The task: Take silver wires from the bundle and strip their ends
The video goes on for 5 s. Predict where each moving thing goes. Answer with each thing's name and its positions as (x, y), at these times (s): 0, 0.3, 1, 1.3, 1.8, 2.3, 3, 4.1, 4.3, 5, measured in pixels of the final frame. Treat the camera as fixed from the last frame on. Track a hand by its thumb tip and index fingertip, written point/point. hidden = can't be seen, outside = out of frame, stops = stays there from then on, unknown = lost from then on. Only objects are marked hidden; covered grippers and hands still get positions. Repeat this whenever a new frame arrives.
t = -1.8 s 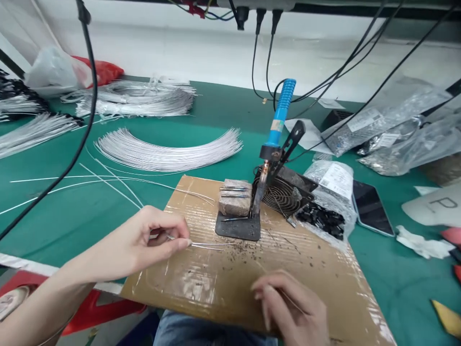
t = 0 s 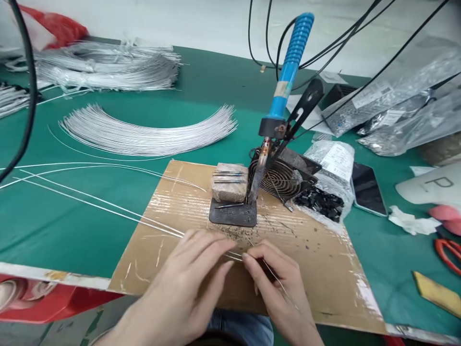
pair of silver wires: (124, 213) (129, 212) (159, 222) (161, 220) (159, 221) (157, 223) (155, 223) stops
thin solder wire: (278, 282) (272, 271) (295, 270) (285, 270) (280, 267) (279, 269) (276, 264) (280, 262) (280, 262) (275, 266)
left hand: (219, 266)/(241, 248) (236, 252)/(241, 256) (241, 243)/(235, 259) (241, 242)/(236, 258) (239, 241)/(235, 256) (237, 240)/(233, 257) (239, 242)/(234, 260) (239, 242)/(234, 261) (241, 242)/(235, 260) (236, 239)/(234, 257)
right hand: (247, 254)/(246, 275) (247, 250)/(244, 265) (268, 239)/(256, 242) (257, 242)/(246, 240) (251, 245)/(244, 238) (251, 245)/(243, 244) (247, 243)/(242, 244) (250, 242)/(240, 253) (250, 241)/(240, 251) (247, 239)/(239, 248)

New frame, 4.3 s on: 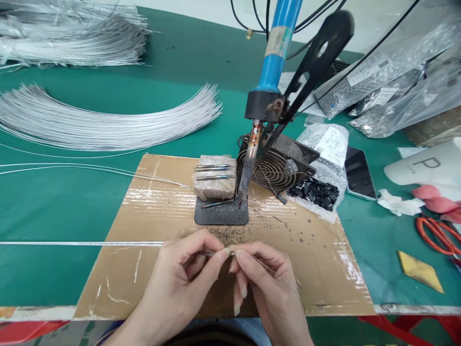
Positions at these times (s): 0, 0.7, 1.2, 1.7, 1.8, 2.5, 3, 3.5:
thin solder wire: (275, 273) (271, 281) (274, 276) (271, 278) (271, 277) (274, 272) (269, 279) (267, 281)
left hand: (230, 250)/(224, 270) (224, 248)/(223, 266) stops
right hand: (240, 250)/(230, 261) (237, 249)/(228, 259) (246, 247)/(232, 244) (235, 250)/(228, 252) (234, 250)/(229, 253) (236, 251)/(231, 260) (236, 249)/(228, 258) (236, 251)/(227, 253)

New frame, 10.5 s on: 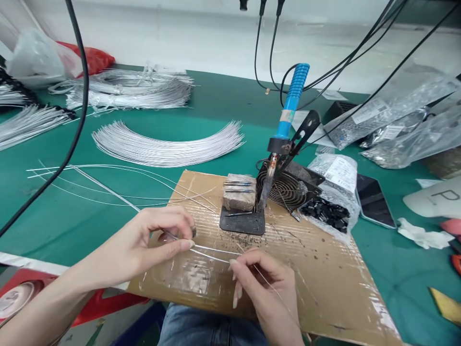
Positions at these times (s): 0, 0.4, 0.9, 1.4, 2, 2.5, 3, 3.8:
pair of silver wires: (150, 218) (150, 225) (146, 222) (173, 219) (182, 214) (180, 215) (180, 213) (178, 211)
thin solder wire: (274, 289) (274, 291) (280, 291) (293, 288) (293, 269) (292, 271) (289, 267) (289, 263)
left hand: (193, 240)/(184, 256) (195, 245)/(186, 262) (160, 224)/(164, 223) (248, 261)/(249, 270) (249, 245)/(245, 256) (247, 246)/(244, 254) (250, 244)/(246, 254) unknown
right hand: (232, 261)/(233, 279) (236, 264)/(234, 285) (251, 268)/(251, 295) (260, 259)/(256, 279) (269, 243)/(255, 244) (263, 246)/(253, 242) (259, 243)/(253, 247) (260, 245)/(255, 256)

